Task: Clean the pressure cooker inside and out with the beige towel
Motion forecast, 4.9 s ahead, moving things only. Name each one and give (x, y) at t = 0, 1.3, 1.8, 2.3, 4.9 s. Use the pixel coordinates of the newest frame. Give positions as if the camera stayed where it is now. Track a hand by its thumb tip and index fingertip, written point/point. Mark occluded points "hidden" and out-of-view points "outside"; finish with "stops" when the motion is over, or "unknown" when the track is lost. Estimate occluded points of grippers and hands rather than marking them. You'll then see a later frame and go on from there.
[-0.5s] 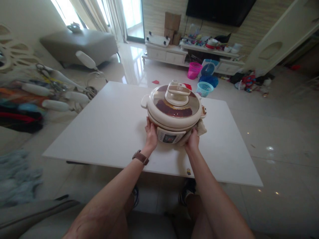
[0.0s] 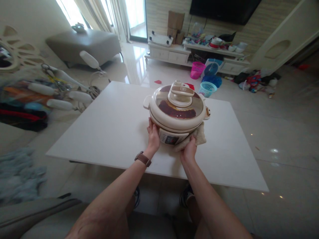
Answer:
beige patterned towel: (198, 136) (206, 128) (194, 139) (195, 135) (188, 122)
right hand: (192, 137)/(189, 132) (199, 130)/(197, 128) (185, 143)/(186, 139) (182, 142)/(186, 136) (178, 140)/(182, 124)

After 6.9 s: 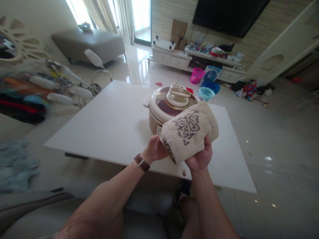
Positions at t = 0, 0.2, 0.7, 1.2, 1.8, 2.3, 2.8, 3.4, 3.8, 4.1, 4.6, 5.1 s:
beige patterned towel: (189, 131) (183, 131) (108, 111) (124, 106) (167, 103) (148, 99) (150, 117) (144, 115) (149, 127) (146, 119) (146, 121) (144, 118)
left hand: (161, 130)/(176, 135) (167, 132)/(174, 128) (80, 111)/(96, 98) (116, 108)/(121, 95) (171, 119)/(174, 107) (155, 112)/(150, 102) (159, 130)/(155, 121) (149, 118)/(147, 114) (157, 132)/(156, 127) (151, 122)/(149, 118) (154, 125)/(151, 120) (150, 119)/(148, 115)
right hand: (207, 134)/(192, 128) (201, 137)/(187, 130) (196, 147)/(186, 139) (211, 146)/(203, 141) (211, 138)/(205, 135) (206, 135)/(200, 133) (192, 136)/(190, 130) (188, 134)/(190, 127) (184, 135)/(189, 127) stops

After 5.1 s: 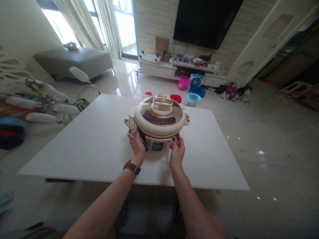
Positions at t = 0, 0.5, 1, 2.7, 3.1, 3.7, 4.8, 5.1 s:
beige patterned towel: (132, 130) (136, 140) (136, 139) hidden (132, 130) (142, 144) (146, 153) (130, 131)
left hand: (137, 130)/(135, 126) (145, 142)/(141, 137) (143, 140)/(139, 135) unknown
right hand: (172, 142)/(177, 134) (172, 142)/(176, 133) (173, 142)/(177, 134) (183, 138)/(179, 134) (183, 137)/(179, 135) (182, 138)/(178, 135) stops

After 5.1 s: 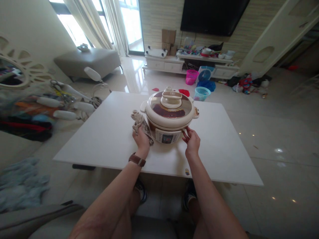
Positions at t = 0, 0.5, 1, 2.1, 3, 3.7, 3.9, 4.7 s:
beige patterned towel: (141, 124) (143, 127) (140, 122) (134, 128) (134, 125) (137, 131) (138, 132) (137, 122)
left hand: (142, 125)/(141, 123) (147, 124)/(147, 122) (138, 118)/(141, 115) (131, 125)/(134, 121) (132, 122)/(135, 117) (135, 128)/(138, 123) (136, 129)/(139, 124) (143, 118)/(139, 113)
right hand: (189, 132)/(187, 128) (188, 133)/(186, 128) (188, 135)/(185, 130) (189, 135)/(187, 131) (167, 150)/(178, 138) (171, 145)/(185, 137) (172, 142)/(188, 135) (172, 144)/(184, 134)

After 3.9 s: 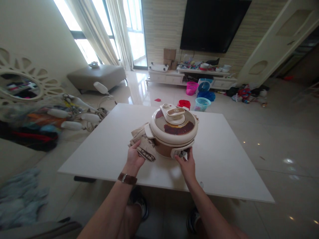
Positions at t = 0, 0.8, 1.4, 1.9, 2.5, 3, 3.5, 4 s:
beige patterned towel: (143, 143) (142, 134) (150, 147) (148, 143) (167, 148) (142, 125) (160, 123) (161, 125)
cream and brown pressure cooker: (173, 131) (175, 131) (174, 130) (174, 130) (177, 128) (181, 129) stops
left hand: (141, 140)/(144, 135) (148, 130)/(145, 125) (156, 139)/(149, 138) (155, 135)/(151, 134) (174, 141)/(169, 140) (154, 132)/(150, 130) (168, 135)/(164, 123) (170, 137)/(166, 125)
right hand: (176, 154)/(191, 146) (176, 156)/(188, 145) (184, 145)/(191, 137) (180, 152)/(185, 143) (192, 145)/(193, 141) (193, 146)/(192, 147) stops

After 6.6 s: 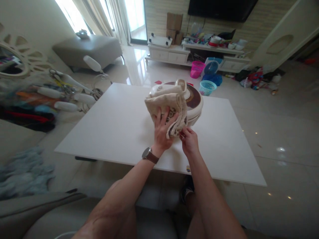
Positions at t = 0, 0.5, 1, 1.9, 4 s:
beige patterned towel: (168, 111) (149, 101) (152, 108) (157, 121) hidden
left hand: (176, 127)/(175, 112) (157, 111)/(152, 103) unknown
right hand: (181, 124)/(181, 129) (181, 124)/(181, 129) (182, 124)/(181, 129) (181, 124)/(183, 131) (197, 127)/(194, 129)

